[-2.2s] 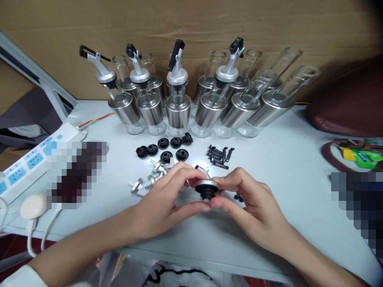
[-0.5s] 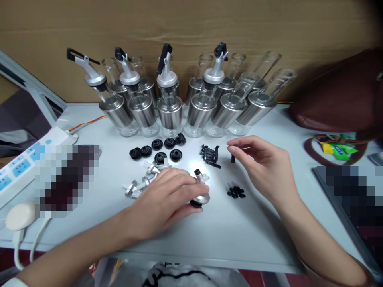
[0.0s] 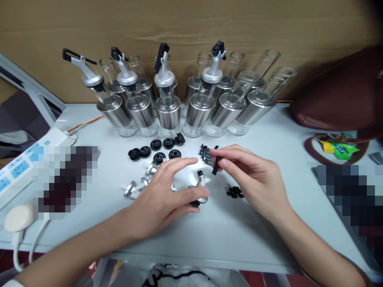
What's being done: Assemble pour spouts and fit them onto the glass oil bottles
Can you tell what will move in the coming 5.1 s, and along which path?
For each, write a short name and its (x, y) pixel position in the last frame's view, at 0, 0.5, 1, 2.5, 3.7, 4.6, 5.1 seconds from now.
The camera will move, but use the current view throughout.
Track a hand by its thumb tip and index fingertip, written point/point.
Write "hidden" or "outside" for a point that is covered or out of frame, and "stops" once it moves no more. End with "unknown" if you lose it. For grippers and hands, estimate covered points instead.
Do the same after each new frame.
silver pour spout with black stopper: (199, 191) (203, 196) (203, 197) (204, 206) (219, 188) (326, 18) (253, 61)
black spout lever: (216, 165) (211, 181) (211, 184) (212, 188) (222, 164) outside (259, 43)
left hand: (195, 203)/(204, 196) (197, 206)/(208, 200) (198, 207)/(208, 200) (201, 222)/(207, 206) (186, 196)/(196, 181) unknown
right hand: (219, 161)/(210, 154) (208, 175)/(203, 175) (206, 178)/(210, 178) (216, 191)/(195, 197) (227, 175)/(210, 184) (286, 66)/(289, 6) (233, 89)/(234, 49)

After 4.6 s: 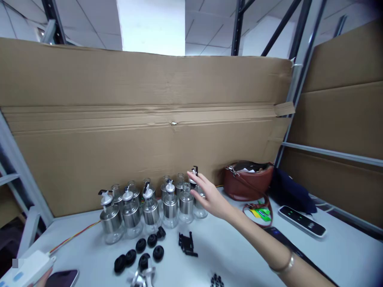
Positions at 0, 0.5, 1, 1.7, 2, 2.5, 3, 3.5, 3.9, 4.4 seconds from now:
silver pour spout with black stopper: (195, 177) (188, 181) (192, 174) (182, 184) (182, 195) (189, 208) (181, 200) (181, 200) (175, 195) (192, 181)
black spout lever: (195, 169) (188, 174) (194, 165) (185, 170) (185, 180) (191, 190) (184, 190) (182, 190) (173, 184) (192, 173)
glass oil bottle with steel sleeve: (186, 204) (184, 205) (187, 198) (173, 248) (174, 255) (177, 262) (174, 254) (178, 256) (176, 236) (190, 203)
right hand: (192, 189)/(186, 173) (185, 192)/(179, 177) (188, 185)/(184, 171) (175, 205)/(176, 183) (173, 212)/(179, 195) (178, 223)/(186, 212) (179, 205)/(188, 191) (167, 201)/(179, 187) (164, 221)/(161, 202) (189, 186)/(179, 175)

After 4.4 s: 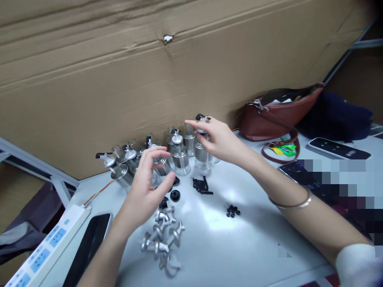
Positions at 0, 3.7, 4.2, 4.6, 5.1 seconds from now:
silver pour spout with black stopper: (203, 128) (199, 136) stops
black spout lever: (202, 117) (197, 128) stops
silver pour spout body: hidden (221, 233) (206, 224) stops
left hand: (172, 171)/(171, 158) (217, 229)/(213, 229) (219, 234)/(211, 233) (216, 233)/(217, 231) (216, 231)/(216, 230)

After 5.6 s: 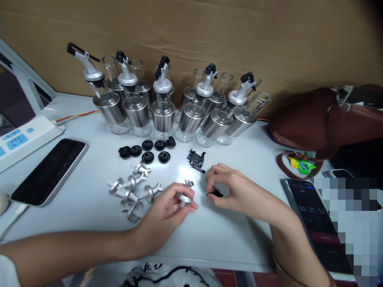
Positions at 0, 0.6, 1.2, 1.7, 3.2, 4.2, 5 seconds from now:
silver pour spout body: (186, 197) (188, 207) (189, 207) (188, 211) (213, 186) (210, 180) (196, 181)
small black nozzle cap: (208, 194) (201, 191) (199, 191) (203, 195) hidden hidden hidden
black ribbed rubber stopper: (171, 143) (171, 143) (171, 143) (171, 143) (170, 143) (192, 190) (183, 183)
left hand: (191, 206)/(190, 198) (192, 224)/(184, 205) (192, 223)/(185, 207) (191, 229)/(191, 217) (162, 150)/(172, 148) (188, 187)/(185, 188) (181, 193)/(178, 179)
right hand: (213, 195)/(210, 196) (201, 190)/(200, 191) (198, 190)/(200, 192) (203, 195)/(178, 191) (220, 175)/(216, 177) (216, 169)/(216, 172) (201, 182)/(202, 180)

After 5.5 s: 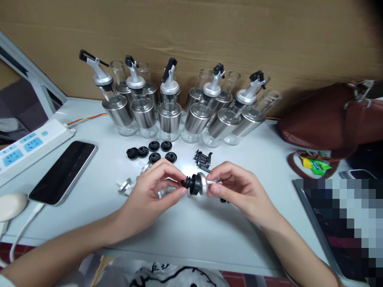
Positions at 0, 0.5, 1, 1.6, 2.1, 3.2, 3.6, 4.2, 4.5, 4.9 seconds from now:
silver pour spout body: (203, 184) (201, 185) (200, 191) (200, 195) (200, 193) (198, 205) (197, 210) (196, 207) (195, 204) (198, 207)
small black nozzle cap: hidden hidden hidden hidden (213, 193) (203, 227) (205, 238) (205, 234) (206, 223) (210, 236)
black ribbed rubber stopper: (193, 184) (193, 185) (192, 191) (192, 194) (190, 193) (196, 192) (196, 197) (194, 195) (192, 195) (197, 197)
left hand: (185, 189)/(187, 182) (186, 192)/(187, 186) (190, 199)/(186, 196) (192, 202)/(189, 200) (192, 203)/(182, 190) (200, 213)/(190, 182) (199, 218)/(187, 194) (199, 215)/(187, 200) (199, 206)/(185, 202) (201, 218)/(186, 204)
right hand: (209, 187)/(210, 185) (205, 190)/(208, 187) (203, 195)/(209, 195) (201, 196)/(205, 195) (198, 195)/(190, 181) (196, 215)/(202, 201) (199, 219)/(193, 196) (200, 217)/(195, 202) (198, 204)/(192, 206) (205, 217)/(200, 208)

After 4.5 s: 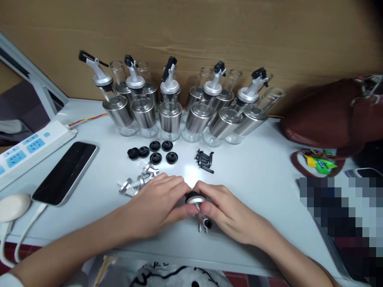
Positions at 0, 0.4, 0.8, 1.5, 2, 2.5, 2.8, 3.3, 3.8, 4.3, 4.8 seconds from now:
silver pour spout body: (196, 204) (199, 208) (199, 206) (200, 211) (196, 179) (188, 181) (187, 188) (194, 181) (189, 180) (189, 180) (196, 188)
small black nozzle cap: (208, 224) (211, 237) (212, 234) (211, 241) (198, 208) (189, 183) (185, 171) (187, 163) (182, 166) (189, 164) (197, 171)
black ribbed rubber stopper: (193, 195) (196, 197) (197, 196) (198, 200) (200, 190) (189, 192) (187, 199) (194, 193) (189, 190) (186, 189) (192, 198)
black spout lever: (207, 169) (207, 169) (207, 169) (207, 169) (207, 169) (207, 169) (207, 169) (207, 169) (207, 169) (207, 168) (212, 163)
left hand: (201, 206)/(187, 202) (202, 219)/(187, 204) (202, 217)/(185, 205) (202, 216)/(183, 207) (191, 201)/(198, 189) (182, 197)/(187, 186) (179, 198)/(179, 199) (190, 196)/(197, 181) (183, 189)/(198, 181) (184, 191)/(191, 169) (190, 199)/(199, 192)
right hand: (200, 205)/(194, 206) (207, 218)/(201, 209) (204, 215)/(201, 208) (205, 218)/(199, 208) (204, 193)/(198, 186) (198, 204)/(191, 189) (195, 204)/(190, 191) (201, 198)/(199, 186) (209, 177)/(202, 170) (214, 171)/(213, 172) (218, 171)/(220, 176)

